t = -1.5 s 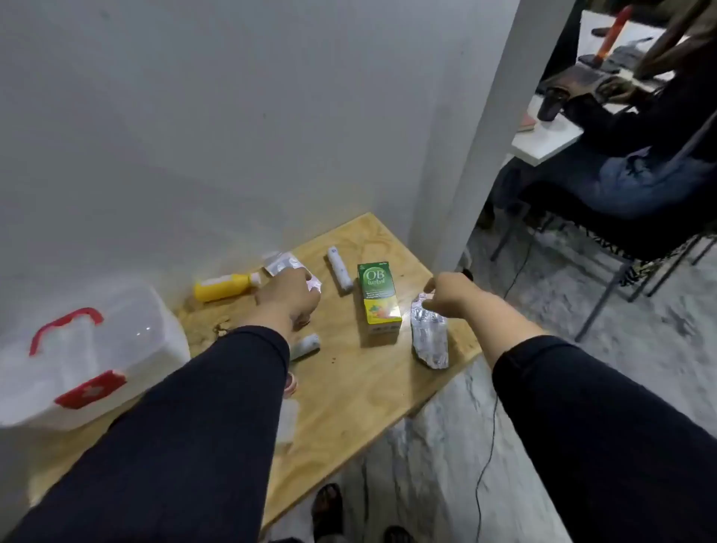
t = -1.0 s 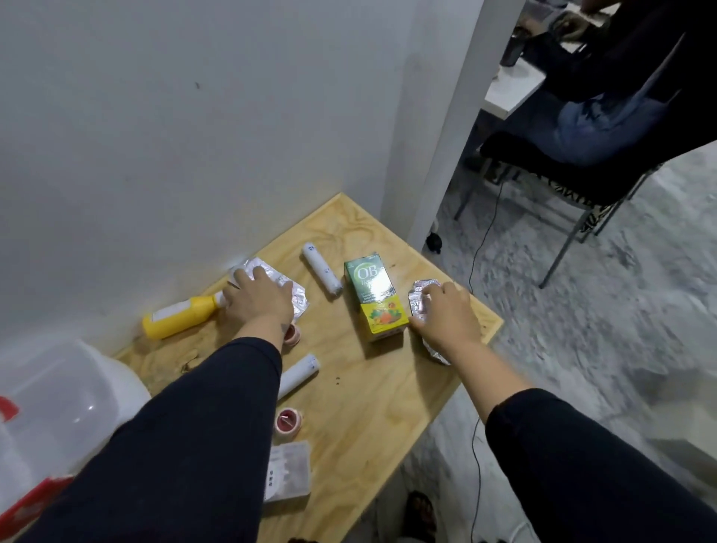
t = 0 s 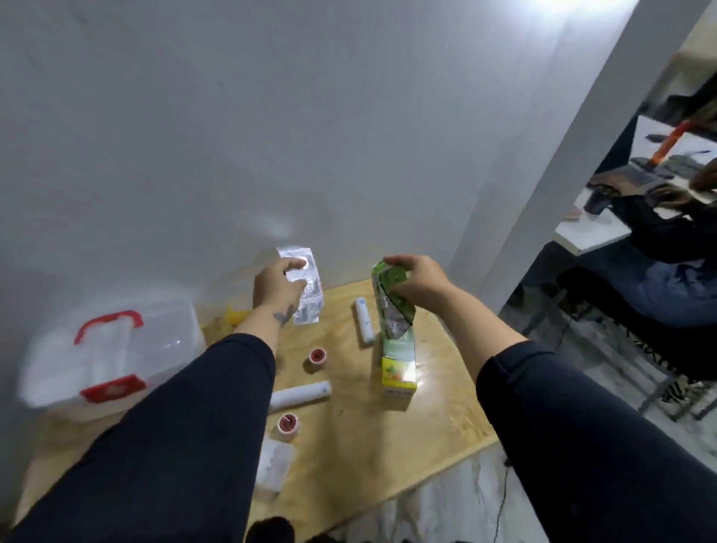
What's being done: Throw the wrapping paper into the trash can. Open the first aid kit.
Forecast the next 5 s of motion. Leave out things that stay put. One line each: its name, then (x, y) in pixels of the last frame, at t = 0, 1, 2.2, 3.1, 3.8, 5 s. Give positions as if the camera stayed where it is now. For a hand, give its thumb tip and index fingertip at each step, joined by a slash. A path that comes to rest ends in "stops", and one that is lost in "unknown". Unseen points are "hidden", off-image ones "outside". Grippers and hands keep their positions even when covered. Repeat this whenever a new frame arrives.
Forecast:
silver foil wrapper: (303, 284) outside hidden hidden hidden hidden
green and silver foil wrapper: (392, 298) outside hidden hidden hidden hidden
first aid kit with clear lid and red handle: (114, 358) (114, 358) (114, 358) (114, 358) (114, 358) (96, 373)
left hand: (301, 281)/(302, 265) outside outside outside (59, 401)/(58, 345) (54, 396)/(57, 337)
right hand: (399, 289)/(384, 262) outside outside outside (105, 396)/(95, 344) (98, 389)/(86, 361)

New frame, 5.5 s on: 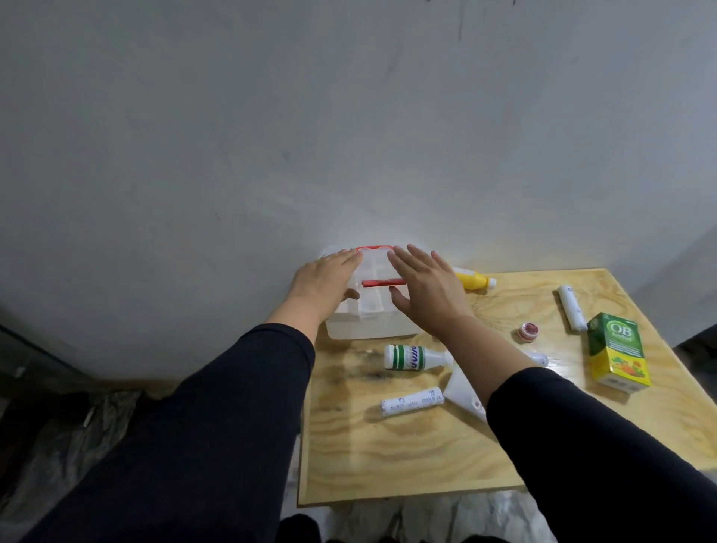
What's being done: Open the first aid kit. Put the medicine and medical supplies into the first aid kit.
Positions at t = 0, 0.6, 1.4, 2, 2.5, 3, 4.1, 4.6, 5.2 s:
green and yellow medicine box: (617, 352) (617, 352) (617, 352) (617, 352) (626, 344) (590, 269) (392, 297) (400, 308) (400, 308)
left hand: (357, 284)/(360, 241) (352, 210)/(352, 187) (437, 250)/(442, 229) (563, 351)/(557, 335) (591, 357)/(582, 344) (560, 296)/(547, 282) (388, 317)/(356, 286) stops
right hand: (393, 284)/(392, 246) (406, 300)/(429, 272) (469, 308)/(482, 292) (625, 386)/(641, 375) (632, 372)/(651, 362) (624, 294)/(625, 263) (405, 300)/(392, 282) (421, 294)/(407, 282) (485, 422)/(480, 395)

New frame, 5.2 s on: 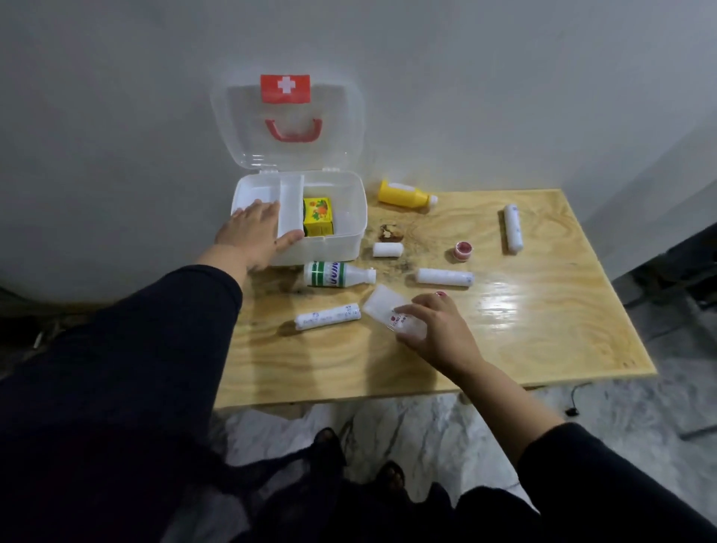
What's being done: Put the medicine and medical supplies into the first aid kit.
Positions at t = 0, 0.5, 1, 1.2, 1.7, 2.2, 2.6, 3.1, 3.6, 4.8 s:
small clear plastic box: (394, 313) (410, 267) (337, 196) (321, 204) stops
white bottle with green label: (336, 274) (336, 274) (336, 274) (336, 274) (336, 274) (336, 274) (336, 275) (342, 285) (396, 227) (341, 199)
right hand: (397, 336)/(397, 310) (418, 291)/(421, 265) (350, 197)/(343, 178) (330, 203)/(320, 189) (312, 208)/(304, 193) (369, 235)/(375, 217) (364, 283)/(361, 265) (369, 288)/(363, 273) (410, 206)/(413, 190) (345, 173)/(345, 160)

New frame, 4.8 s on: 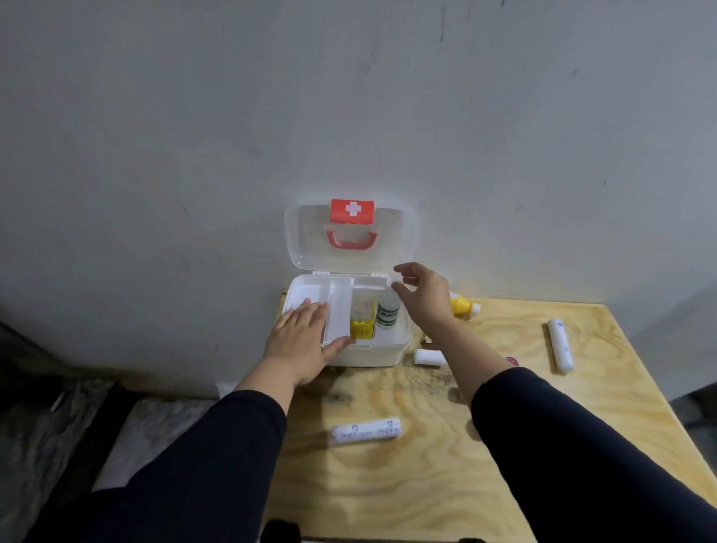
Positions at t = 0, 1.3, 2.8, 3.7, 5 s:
yellow bottle with white cap: (462, 305) (467, 294) (391, 325) stops
long white bandage roll: (560, 345) (560, 345) (560, 345) (566, 342) (492, 349)
long white bandage roll: (491, 396) (491, 396) (491, 396) (491, 396) (487, 368)
left hand: (347, 333)/(326, 297) (349, 332)/(326, 297) (350, 330)/(326, 296) (507, 333)/(491, 313) (461, 360)/(445, 339)
right hand: (396, 283)/(396, 270) (482, 279)/(478, 269) (394, 304)/(394, 286) (563, 335)/(552, 329) (490, 373)/(478, 352)

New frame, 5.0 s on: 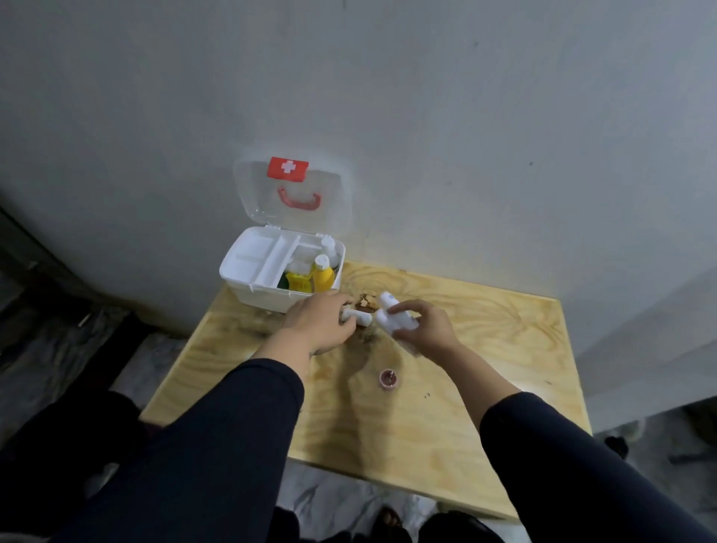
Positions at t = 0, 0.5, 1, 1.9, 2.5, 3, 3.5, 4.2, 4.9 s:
long white bandage roll: (400, 312) (353, 236) (296, 230) (289, 247) hidden hidden hidden hidden (302, 275)
long white bandage roll: (392, 329) (345, 257) (284, 241) (275, 258) (280, 266) (284, 273) stops
left hand: (356, 312)/(355, 296) (310, 270)/(306, 250) (268, 285)/(267, 252) (262, 286)/(265, 257) (263, 287)/(266, 258) (259, 284)/(262, 255) (299, 265)/(312, 249) (309, 284)/(314, 260) (199, 349)/(209, 316)
right hand: (394, 334)/(389, 314) (338, 253)/(342, 230) (283, 245)/(290, 227) (294, 267)/(297, 223) (293, 262)/(288, 252) (299, 257)/(294, 240) (348, 289)/(342, 276) (339, 327)/(334, 325) (258, 369)/(262, 360)

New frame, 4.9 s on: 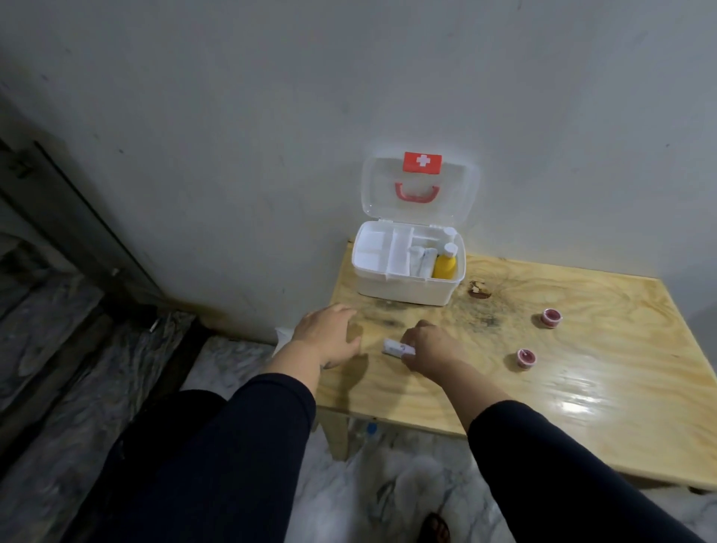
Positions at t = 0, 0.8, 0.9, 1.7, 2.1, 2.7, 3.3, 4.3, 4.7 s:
white bandage roll with printed wrapper: (403, 350) (404, 243) (405, 245) hidden hidden (400, 248) stops
short white gauze roll: hidden hidden hidden (370, 254) hidden hidden hidden hidden (375, 269)
small red and white tape roll: (524, 358) (524, 358) (524, 358) (524, 358) (524, 358) (524, 358) (536, 345) (535, 231) (422, 216)
small red and white tape roll: (551, 318) (551, 318) (551, 318) (551, 318) (551, 318) (551, 318) (551, 318) (544, 226) (429, 210)
left hand: (363, 334)/(357, 304) (379, 263)/(364, 228) (382, 264)/(365, 229) (362, 266)/(363, 232) (369, 260)/(370, 226) (484, 311)/(492, 287) (517, 341)/(513, 315) (508, 252)/(506, 230) (400, 237)/(390, 204)
right hand: (405, 353)/(401, 345) (397, 234)/(409, 239) (396, 234)/(409, 235) (372, 253)/(374, 235) (381, 248)/(384, 232) (507, 322)/(516, 308) (534, 342)/(528, 336) (529, 231)/(527, 223) (416, 222)/(416, 208)

